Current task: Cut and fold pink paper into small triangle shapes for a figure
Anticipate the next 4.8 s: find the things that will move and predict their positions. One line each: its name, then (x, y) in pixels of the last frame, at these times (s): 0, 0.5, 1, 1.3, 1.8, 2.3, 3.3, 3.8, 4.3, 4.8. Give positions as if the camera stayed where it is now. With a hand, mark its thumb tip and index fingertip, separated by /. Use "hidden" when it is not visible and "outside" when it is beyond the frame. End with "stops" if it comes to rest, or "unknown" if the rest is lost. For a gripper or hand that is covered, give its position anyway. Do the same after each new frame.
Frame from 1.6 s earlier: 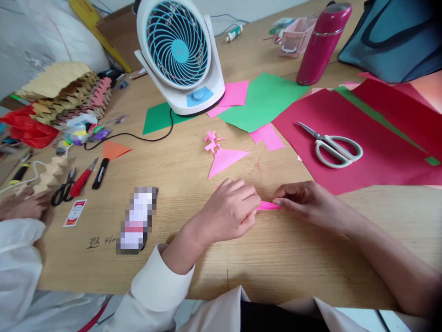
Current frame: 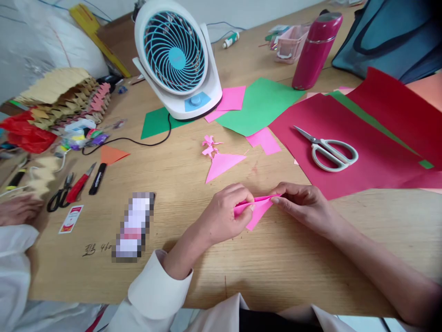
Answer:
folded pink paper triangle: (257, 207) (256, 206) (254, 214) (256, 219) (257, 219) (257, 219) (252, 209) stops
left hand: (249, 205)/(252, 210) (249, 201)/(248, 209) (244, 211)/(244, 220) (246, 216)/(243, 225) (246, 216)/(242, 224) (246, 215)/(243, 223) (247, 204)/(247, 209) (246, 204)/(246, 209) (248, 205)/(247, 209) (247, 205)/(248, 205)
right hand: (271, 201)/(270, 203) (271, 198)/(266, 202) (274, 209)/(276, 214) (274, 215)/(276, 221) (277, 218)/(275, 226) (279, 218)/(277, 226) (269, 206)/(269, 206) (271, 205)/(273, 211) (269, 204)/(273, 210) (271, 200)/(278, 208)

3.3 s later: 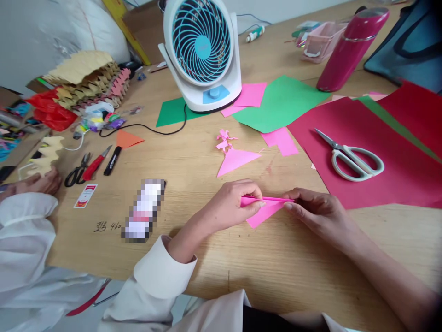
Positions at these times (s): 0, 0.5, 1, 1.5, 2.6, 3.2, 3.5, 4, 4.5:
left hand: (260, 202)/(259, 207) (258, 202)/(259, 207) (261, 203)/(259, 207) (260, 203)/(260, 203) (255, 202)/(253, 204) (254, 229)/(265, 211) (255, 229)/(264, 211) (259, 229)/(266, 210) (265, 230)/(268, 208)
right hand: (283, 207)/(282, 207) (285, 206)/(286, 213) (283, 204)/(286, 211) (285, 201)/(291, 210) (284, 216)/(276, 212) (289, 222)/(275, 209) (291, 225)/(275, 208) (288, 224)/(274, 207) (291, 232)/(282, 216)

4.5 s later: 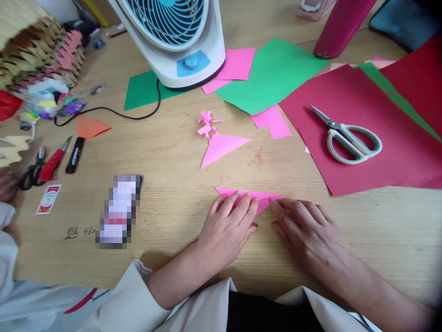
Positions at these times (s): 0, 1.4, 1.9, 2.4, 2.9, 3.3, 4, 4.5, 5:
folded pink paper triangle: (252, 199) (249, 200) (247, 199) (246, 200) (245, 203) (247, 203) (250, 210) (248, 158) (248, 163)
left hand: (254, 223)/(258, 200) (257, 230)/(259, 201) (257, 232)/(259, 201) (257, 234)/(255, 202) (253, 243)/(239, 206) (251, 243)/(236, 206) (245, 211)/(241, 201) (231, 158)/(222, 131) (250, 168)/(238, 172)
right hand: (282, 224)/(273, 208) (276, 223)/(267, 203) (275, 222)/(267, 202) (281, 225)/(263, 205) (273, 222)/(263, 203) (275, 221)/(272, 199) (279, 209)/(268, 193) (261, 165)/(265, 180) (249, 179)/(255, 187)

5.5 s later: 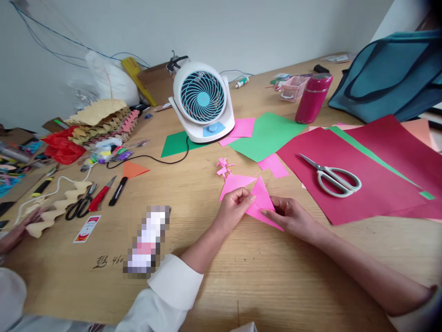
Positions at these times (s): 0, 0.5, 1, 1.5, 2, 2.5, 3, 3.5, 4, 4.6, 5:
folded pink paper triangle: (262, 204) (252, 195) (251, 195) (249, 214) (261, 199) (265, 201) (267, 210) (271, 222) (264, 207) stops
left hand: (257, 196)/(248, 205) (250, 190)/(242, 198) (245, 189)/(242, 192) (253, 199)/(253, 205) (243, 187)/(256, 189) (262, 200)/(259, 205) (264, 205)/(260, 213) (265, 212)/(258, 222) (259, 200)/(256, 210) stops
right hand: (260, 213)/(265, 219) (262, 213)/(277, 221) (268, 212)/(286, 225) (263, 211)/(255, 194) (265, 205)/(267, 206) (267, 203)/(270, 202) (266, 204)/(269, 208) (271, 201)/(275, 210) (264, 207)/(268, 209) (272, 200)/(276, 213) (266, 205)/(270, 210)

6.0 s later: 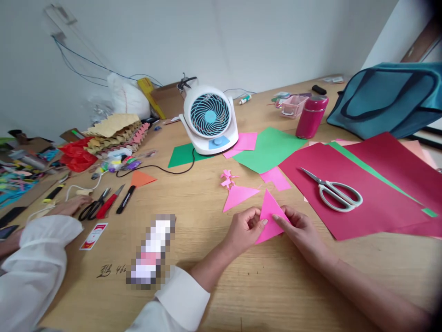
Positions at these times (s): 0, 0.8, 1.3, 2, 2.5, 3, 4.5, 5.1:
folded pink paper triangle: (270, 219) (270, 217) (273, 214) (270, 220) (269, 220) (268, 221) (272, 218) (267, 207)
left hand: (267, 221)/(265, 225) (269, 222)/(266, 223) (269, 221)/(258, 230) (265, 217)/(253, 232) (265, 218)/(259, 229) (261, 219)/(257, 231) (258, 221)/(269, 208) (261, 215)/(266, 212)
right hand: (271, 215)/(276, 224) (271, 215)/(275, 223) (272, 215)/(277, 221) (270, 217)/(274, 227) (268, 220)/(276, 226) (268, 221)/(278, 226) (276, 213)/(273, 200) (285, 208)/(280, 207)

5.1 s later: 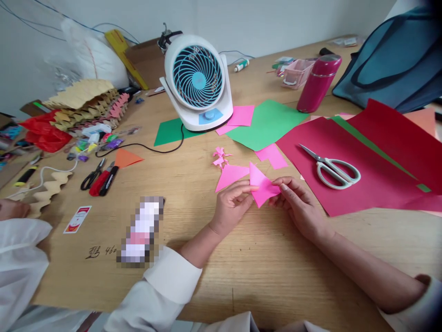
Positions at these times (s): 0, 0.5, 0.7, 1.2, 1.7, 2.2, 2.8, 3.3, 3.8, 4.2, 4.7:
folded pink paper triangle: (262, 186) (260, 186) (261, 187) (267, 194) (272, 201) (266, 188) (267, 198) (262, 206) (263, 207) (266, 206) (267, 204)
left hand: (255, 195)/(260, 191) (259, 195)/(257, 195) (259, 196)/(255, 194) (264, 203)/(260, 201) (266, 204)/(262, 201) (260, 199)/(259, 199) (260, 198)/(257, 199) (261, 196)/(256, 202) (258, 195)/(258, 199) (266, 200)/(263, 197) (267, 202)/(261, 195)
right hand: (282, 186)/(276, 185) (267, 197)/(268, 195) (268, 197)/(270, 193) (268, 194)/(268, 191) (269, 193)/(269, 192) (274, 189)/(267, 183) (270, 193)/(273, 192) (266, 204)/(266, 200) (267, 205)/(261, 204) (268, 201)/(264, 202) (268, 199)/(268, 191)

